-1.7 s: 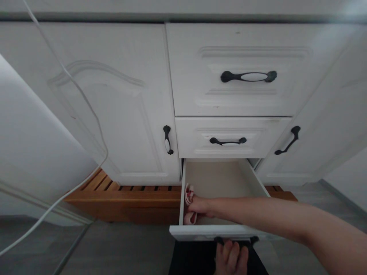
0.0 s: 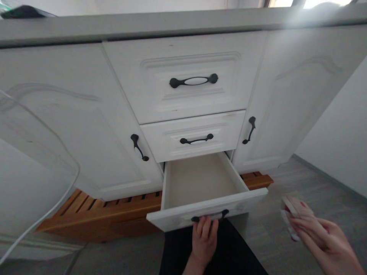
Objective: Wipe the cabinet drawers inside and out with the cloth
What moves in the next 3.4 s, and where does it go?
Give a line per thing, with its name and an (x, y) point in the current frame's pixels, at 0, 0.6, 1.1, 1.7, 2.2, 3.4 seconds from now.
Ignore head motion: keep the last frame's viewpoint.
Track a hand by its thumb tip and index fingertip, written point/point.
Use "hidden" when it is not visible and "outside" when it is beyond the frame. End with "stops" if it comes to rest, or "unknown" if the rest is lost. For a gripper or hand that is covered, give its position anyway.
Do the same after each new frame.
pink patterned cloth: (296, 215) (256, 233) (226, 153) (176, 164) (177, 179) (207, 165)
white drawer with black handle: (209, 211) (198, 168) stops
left hand: (210, 226)/(215, 220) (195, 184)/(202, 170) (191, 229)/(192, 206) (200, 228)/(203, 211) (196, 234)/(201, 210) (200, 234)/(201, 210)
right hand: (296, 226)/(290, 219) (264, 221)/(253, 217) (223, 160)/(234, 151) (169, 176)/(162, 164) (178, 187)/(168, 186) (214, 170)/(203, 168)

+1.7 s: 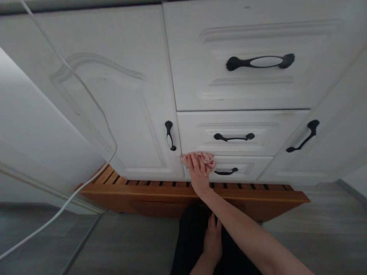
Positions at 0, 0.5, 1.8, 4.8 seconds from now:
pink patterned cloth: (201, 160) (197, 175) (234, 168) (314, 270)
left hand: (214, 231)/(220, 214) (211, 236)/(217, 213) (214, 237)/(217, 213) (276, 241)/(290, 249)
right hand: (192, 171)/(186, 157) (197, 183)/(187, 180) (241, 175)/(230, 171) outside/(320, 264)

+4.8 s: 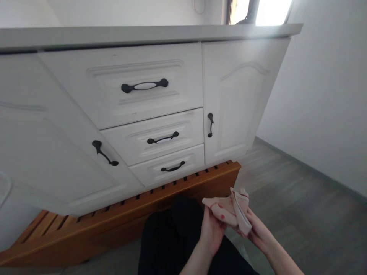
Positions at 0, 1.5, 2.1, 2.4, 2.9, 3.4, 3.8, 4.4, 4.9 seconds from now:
pink patterned cloth: (231, 210) (256, 198) (258, 212) (257, 210) (260, 206) (267, 207) (258, 200) (253, 212) (253, 199)
left hand: (208, 203)/(221, 204) (249, 197)/(244, 192) (249, 193)/(255, 195) (251, 196)/(257, 200) (238, 207)/(243, 196) (253, 211)/(243, 183) (247, 192)/(248, 192) (252, 194)/(260, 193) (243, 201)/(231, 181)
right hand: (237, 210)/(236, 205) (255, 192)/(252, 191) (259, 195)/(254, 197) (257, 196)/(253, 198) (264, 190)/(259, 190) (275, 188)/(272, 189) (279, 193)/(274, 190) (267, 210)/(262, 191) (258, 189)/(259, 194)

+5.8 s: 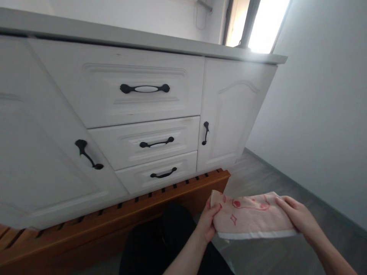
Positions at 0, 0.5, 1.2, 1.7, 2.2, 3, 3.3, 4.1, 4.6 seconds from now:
pink patterned cloth: (252, 215) (236, 211) (235, 217) (237, 223) (241, 215) (231, 204) (229, 207) (234, 223) (240, 221)
left hand: (221, 207)/(217, 197) (230, 206)/(227, 201) (234, 207)/(228, 195) (226, 205)/(218, 191) (216, 201)/(216, 190) (242, 215)/(228, 191) (243, 222)/(223, 193) (226, 213)/(225, 211) (236, 221)/(230, 209)
right hand: (273, 197)/(274, 203) (245, 201)/(245, 206) (235, 205)/(230, 206) (245, 206)/(245, 213) (261, 207)/(260, 200) (237, 201)/(232, 199) (233, 205)/(229, 201) (248, 213)/(231, 219) (246, 216)/(238, 214)

